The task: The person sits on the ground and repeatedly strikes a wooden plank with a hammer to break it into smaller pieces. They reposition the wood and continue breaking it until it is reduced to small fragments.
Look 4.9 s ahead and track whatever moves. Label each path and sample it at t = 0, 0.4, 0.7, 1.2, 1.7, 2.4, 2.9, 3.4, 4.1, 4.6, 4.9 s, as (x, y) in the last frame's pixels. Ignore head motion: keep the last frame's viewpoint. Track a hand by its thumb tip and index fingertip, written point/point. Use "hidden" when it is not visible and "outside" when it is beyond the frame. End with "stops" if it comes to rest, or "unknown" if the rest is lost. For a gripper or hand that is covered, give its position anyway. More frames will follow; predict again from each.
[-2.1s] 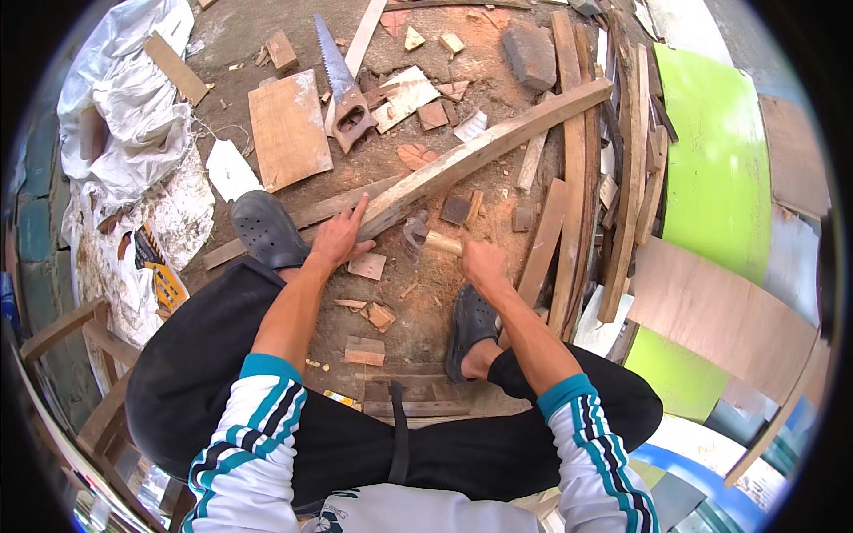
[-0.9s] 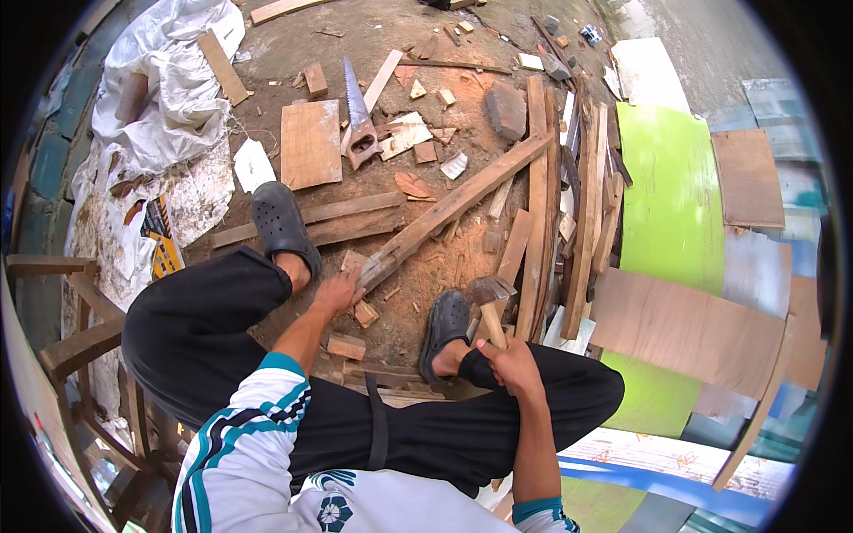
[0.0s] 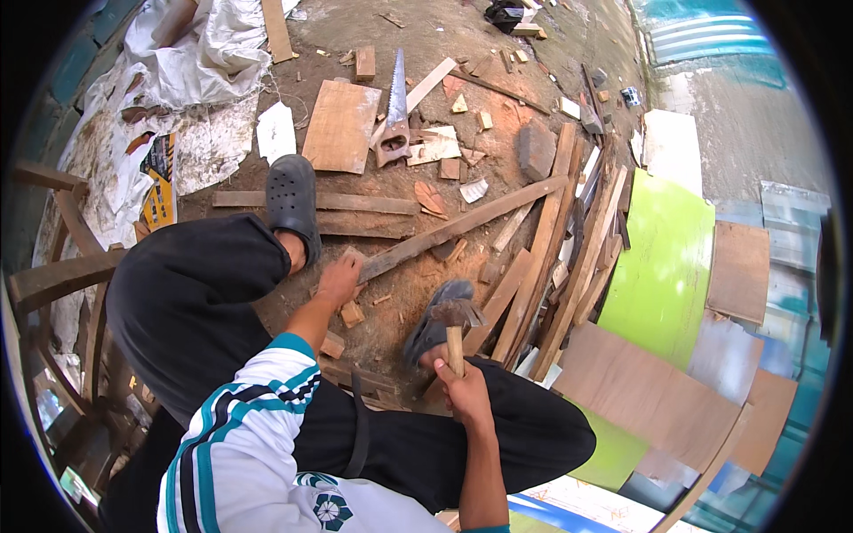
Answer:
claw hammer with wooden handle: (454, 341) (422, 295) (417, 278) (407, 296) (393, 269) (352, 284) (384, 270) (399, 272) (392, 278) (407, 277) (381, 270)
long weathered wooden plank: (457, 227) (451, 227) (451, 229) (450, 231) stops
left hand: (361, 285)/(357, 262) (358, 289)/(357, 266) (357, 292)/(355, 267) (356, 291)/(355, 266) (363, 288)/(352, 263) (326, 327)/(320, 282) (331, 327)/(322, 276) (337, 313)/(321, 268) (338, 322)/(332, 273) stops
right hand: (439, 361)/(439, 374) (402, 305)/(403, 323) (393, 286)/(393, 299) (388, 302)/(388, 306) (398, 285)/(416, 293) (363, 300)/(380, 305) (389, 286)/(404, 294) (402, 283)/(404, 298) (370, 289)/(372, 300) (379, 281)/(378, 293) (361, 285)/(363, 295)

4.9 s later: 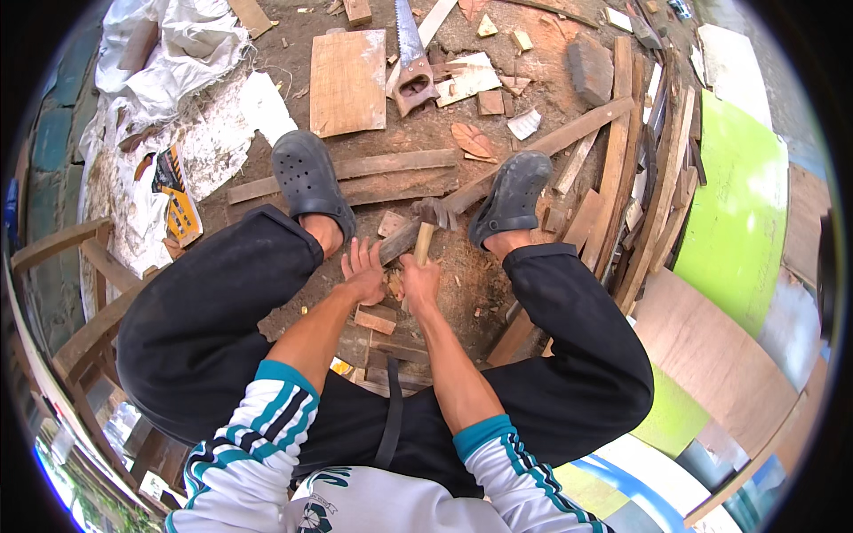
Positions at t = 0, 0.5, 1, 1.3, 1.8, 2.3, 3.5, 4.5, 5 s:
claw hammer with wooden handle: (425, 236) (449, 238) (399, 237) (409, 232) (457, 251) (386, 248) (448, 240) (473, 247) (455, 257)
right hand: (405, 256)/(409, 267) (440, 252)/(448, 269) (408, 253)/(422, 260) (422, 249)/(429, 250) (470, 274)/(484, 277) (399, 269)/(419, 270) (444, 252)/(422, 273) (461, 260)/(450, 282) (445, 266)/(450, 279)

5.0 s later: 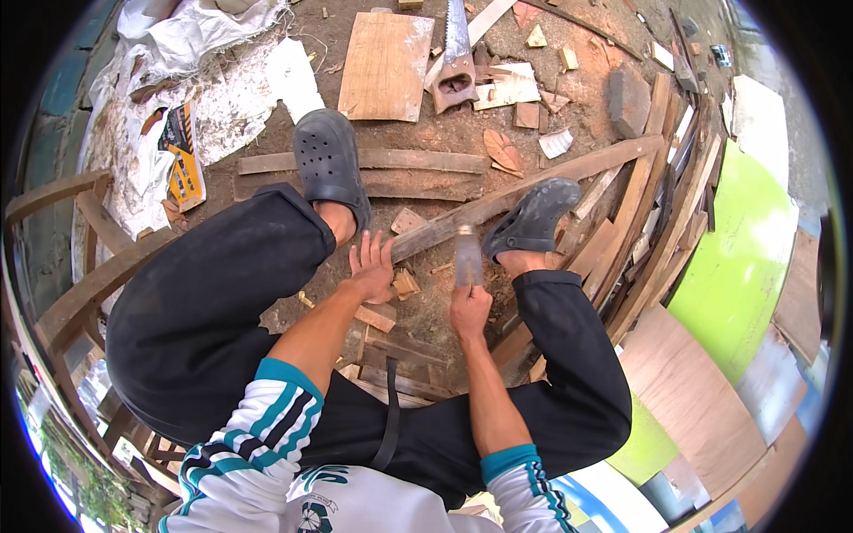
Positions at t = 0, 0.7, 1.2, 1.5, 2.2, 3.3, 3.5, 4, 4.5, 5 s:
claw hammer with wooden handle: (468, 266) (458, 245) (534, 259) (561, 325) (561, 247) (751, 60) (820, 227) (722, 325) (689, 360) (679, 336)
long weathered wooden plank: (517, 195) (517, 195) (525, 193) (535, 189) (542, 216) outside (697, 118) (611, 207) (399, 213) (384, 182)
left hand: (395, 295)/(386, 239) (398, 294)/(388, 239) (403, 270)/(388, 234) (391, 259)/(388, 232) (342, 275)/(346, 234) (384, 452)/(292, 87) (495, 387)/(371, 164) (500, 250)/(555, 188) (349, 226)/(383, 191) (316, 196)/(321, 165)
right hand: (457, 274)/(458, 287) (463, 259)/(487, 267) (528, 277)/(523, 306) (550, 340)/(539, 358) (515, 277)/(531, 281) (375, 237)/(589, 206) (634, 415)/(655, 251) (696, 335)/(682, 309) (685, 355)/(669, 340) (667, 337)/(646, 330)

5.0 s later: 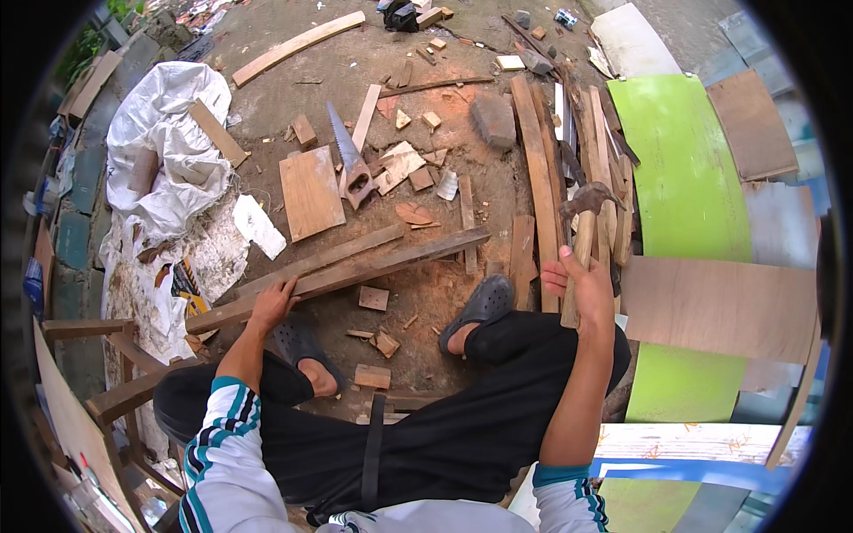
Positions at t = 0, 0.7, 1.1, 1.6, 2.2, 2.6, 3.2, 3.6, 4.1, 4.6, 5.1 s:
claw hammer with wooden handle: (584, 237) (517, 303) (445, 304) (410, 275) (420, 285) (424, 252) (415, 258) (411, 308) (429, 317) (407, 284) (415, 318)
long weathered wooden plank: (340, 274) (325, 275) (328, 280) (323, 283) (326, 282) (324, 281) (325, 281) (325, 281) (326, 279) stops
left hand: (296, 300)/(292, 277) (344, 296)/(319, 260) (343, 307)/(317, 266) stops
right hand: (565, 243)/(558, 257) (497, 327)/(499, 334) (431, 325)/(435, 332) (400, 293)/(411, 307) (412, 305)/(421, 316) (408, 274)/(418, 282) (400, 276)/(410, 281) (409, 326)/(420, 327) (421, 335)/(428, 344) (398, 305)/(402, 312) (416, 349)/(432, 357)

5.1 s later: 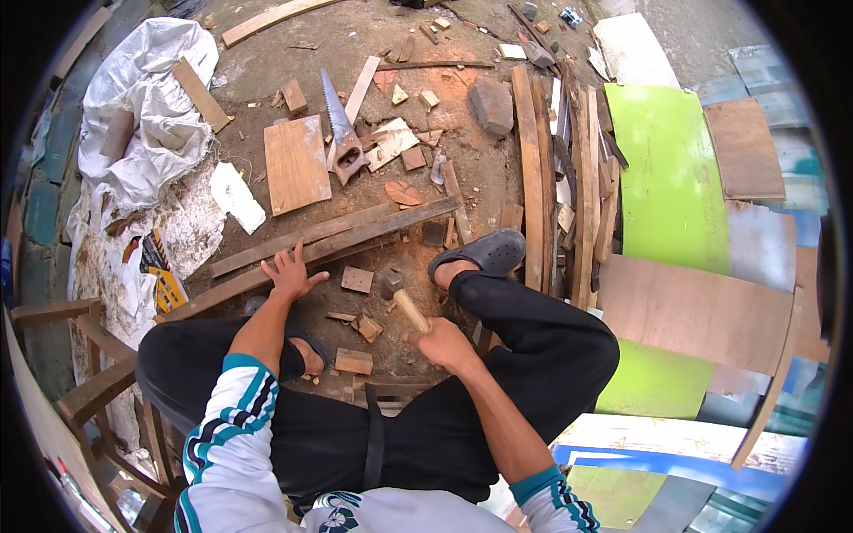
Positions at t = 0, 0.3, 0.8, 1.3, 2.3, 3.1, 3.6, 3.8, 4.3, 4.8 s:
claw hammer with wooden handle: (407, 305) (454, 338) (438, 334) (416, 316) (448, 244) (467, 262) (468, 264) (447, 237) (453, 243) (460, 349)
long weathered wooden plank: (311, 252) (330, 244) (354, 236) (348, 244) (343, 253) (345, 253) (347, 252) (347, 251) (346, 250) (355, 236)
left hand: (329, 275)/(298, 243) (322, 259)/(305, 242) (354, 230)/(345, 217) (360, 254)/(343, 226) (373, 271)/(351, 231) unknown
right hand: (408, 338)/(423, 346) (453, 367)/(468, 365) (436, 359)/(452, 360) (411, 339)/(423, 350) (437, 264)/(441, 272) (441, 257)/(444, 269) (444, 256)/(445, 269) (428, 253)/(430, 262) (437, 262)/(440, 272) (448, 373)/(457, 386)

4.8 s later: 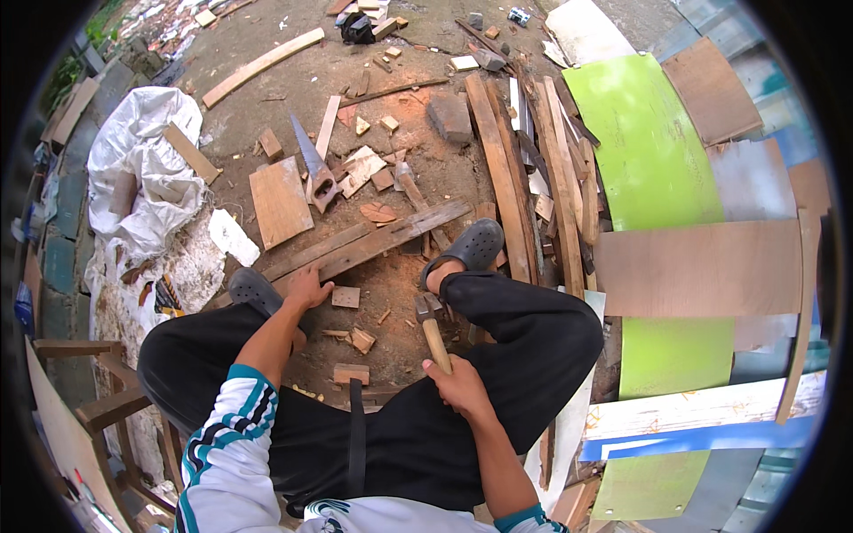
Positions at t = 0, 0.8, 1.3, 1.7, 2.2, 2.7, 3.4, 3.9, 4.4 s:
claw hammer with wooden handle: (435, 340) (431, 350) (433, 358) (413, 346) (420, 335) (478, 359) (472, 359) (458, 360) (449, 364)
long weathered wooden plank: (340, 260) (361, 252) (368, 244) (349, 176) (270, 134) (362, 264) (384, 297) stops
left hand: (331, 285)/(316, 264) (363, 268)/(351, 255) (368, 268)/(362, 236) (326, 206)/(324, 166) (200, 102)/(255, 74) (303, 226)/(344, 213) (381, 287)/(372, 304) (373, 303)/(362, 309) (372, 337)/(363, 323)
right hand: (426, 364)/(439, 377) (413, 381)/(419, 386) (419, 387)/(430, 389) (401, 377)/(411, 377) (401, 372)/(406, 375) (455, 378)/(456, 380) (451, 381)/(453, 383) (438, 383)/(442, 386) (433, 391)/(438, 393)

